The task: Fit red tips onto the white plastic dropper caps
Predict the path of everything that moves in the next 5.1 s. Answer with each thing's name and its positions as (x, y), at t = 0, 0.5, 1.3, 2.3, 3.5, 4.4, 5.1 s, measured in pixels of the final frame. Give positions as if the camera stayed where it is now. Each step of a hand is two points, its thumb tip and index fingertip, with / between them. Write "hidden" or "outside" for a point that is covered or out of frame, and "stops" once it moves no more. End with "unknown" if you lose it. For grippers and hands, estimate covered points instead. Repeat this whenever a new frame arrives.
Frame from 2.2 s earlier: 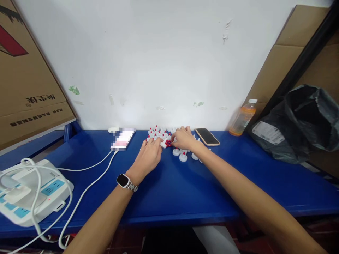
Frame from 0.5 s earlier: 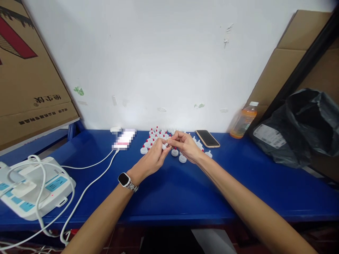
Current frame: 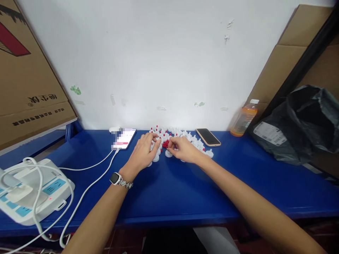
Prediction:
white plastic dropper cap: (168, 153) (163, 131) hidden hidden hidden hidden hidden
white plastic dropper cap: hidden hidden (158, 141) (162, 143) (166, 146) (165, 131) hidden
left hand: (160, 141)/(159, 138) (160, 142)/(161, 144) (159, 143)/(158, 142) (167, 146)/(164, 145) (162, 143)/(159, 129) (160, 142)/(160, 141) (162, 145)/(162, 143)
right hand: (171, 150)/(171, 151) (163, 128)/(164, 127) (164, 145)/(165, 147) (164, 135)/(168, 137) (170, 143)/(171, 143) (165, 126)/(165, 124) (173, 145)/(172, 146)

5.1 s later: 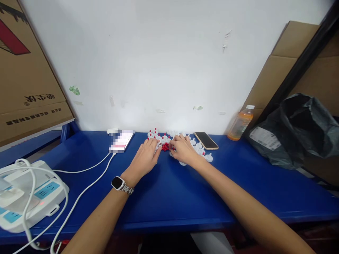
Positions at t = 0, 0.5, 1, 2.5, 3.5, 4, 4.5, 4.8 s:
white plastic dropper cap: (159, 145) (160, 146) (164, 144) (170, 136) hidden hidden hidden hidden
white plastic dropper cap: hidden hidden hidden hidden (158, 144) (162, 147) (163, 150) (164, 150)
left hand: (161, 148)/(161, 146) (163, 149)/(162, 148) (168, 151)/(167, 138) (164, 148)/(164, 147) (161, 147)/(160, 146) (166, 150)/(166, 149) (169, 154)/(168, 150) (170, 154)/(172, 144)
right hand: (172, 148)/(171, 149) (168, 145)/(169, 147) (166, 143)/(168, 145) (171, 126)/(170, 128) (167, 149)/(168, 149) (166, 143)/(168, 145) (166, 144)/(169, 146) (166, 145)/(170, 147)

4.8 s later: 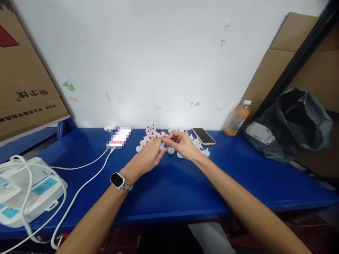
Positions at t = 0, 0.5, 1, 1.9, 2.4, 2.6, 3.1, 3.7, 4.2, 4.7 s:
white plastic dropper cap: (162, 145) (168, 147) (172, 129) hidden hidden hidden hidden hidden hidden hidden
white plastic dropper cap: hidden hidden hidden (158, 140) (157, 141) (159, 142) (163, 144) (164, 141) (160, 131) (175, 129)
left hand: (168, 149)/(170, 139) (160, 144)/(163, 139) (164, 145)/(166, 143) (160, 143)/(159, 139) (159, 144)/(159, 142) (162, 146)/(163, 142) (167, 148)/(166, 146) (168, 146)/(164, 129) (161, 146)/(161, 142) (167, 146)/(167, 144)
right hand: (164, 140)/(168, 142) (168, 143)/(169, 146) (172, 127)/(172, 126) (166, 138)/(165, 140) (165, 140)/(164, 141) (165, 138)/(164, 139) (166, 136)/(170, 139) (166, 134)/(170, 136) (160, 128)/(160, 128) (177, 126)/(177, 126)

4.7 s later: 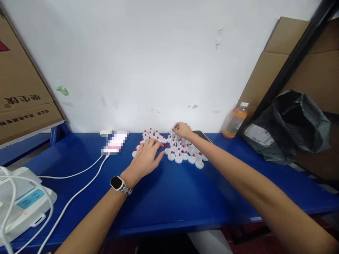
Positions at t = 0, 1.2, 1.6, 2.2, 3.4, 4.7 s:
white plastic dropper cap: hidden (156, 143) (157, 143) (161, 146) (165, 128) (169, 131)
left hand: (164, 151)/(164, 149) (158, 147)/(158, 142) (159, 147)/(158, 144) (164, 150)/(165, 141) (160, 144)/(157, 132) (164, 147)/(164, 141)
right hand: (174, 129)/(175, 129) (166, 146)/(166, 146) (166, 144)/(166, 143) (164, 139)/(165, 141) (168, 125)/(168, 126) (171, 128)/(170, 129)

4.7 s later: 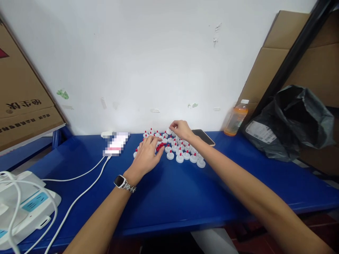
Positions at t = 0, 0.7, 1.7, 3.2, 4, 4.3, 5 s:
white plastic dropper cap: hidden (157, 144) (161, 146) (175, 133) hidden hidden hidden
left hand: (164, 147)/(164, 142) (160, 146)/(159, 142) (165, 149)/(165, 145) (165, 147)/(165, 144) (157, 147)/(156, 145) (159, 148)/(157, 149) (164, 150)/(162, 150)
right hand: (171, 128)/(170, 129) (173, 147)/(172, 148) (164, 139)/(164, 142) (175, 129)/(175, 130) (166, 141)/(165, 143) (165, 142)/(166, 144) (162, 140)/(166, 143)

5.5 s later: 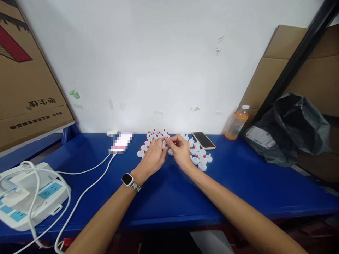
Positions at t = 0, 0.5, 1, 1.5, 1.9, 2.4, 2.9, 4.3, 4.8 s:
white plastic dropper cap: (165, 145) (173, 130) (165, 135) (167, 133) hidden hidden hidden hidden hidden
white plastic dropper cap: hidden hidden hidden hidden hidden (168, 138) (158, 142) (166, 147) (166, 148)
left hand: (168, 148)/(168, 141) (165, 147)/(164, 141) (166, 147)/(165, 144) (165, 147)/(164, 145) (169, 149)/(169, 147) (168, 146)/(166, 137) (159, 146)/(158, 141) (168, 151)/(164, 153) (169, 151)/(167, 152)
right hand: (166, 139)/(168, 143) (175, 127)/(173, 127) (164, 132)/(165, 131) (165, 128)/(167, 130) (183, 135)/(183, 136) (172, 133)/(171, 135) (165, 147)/(166, 148) (169, 141)/(170, 147) (167, 141)/(168, 145)

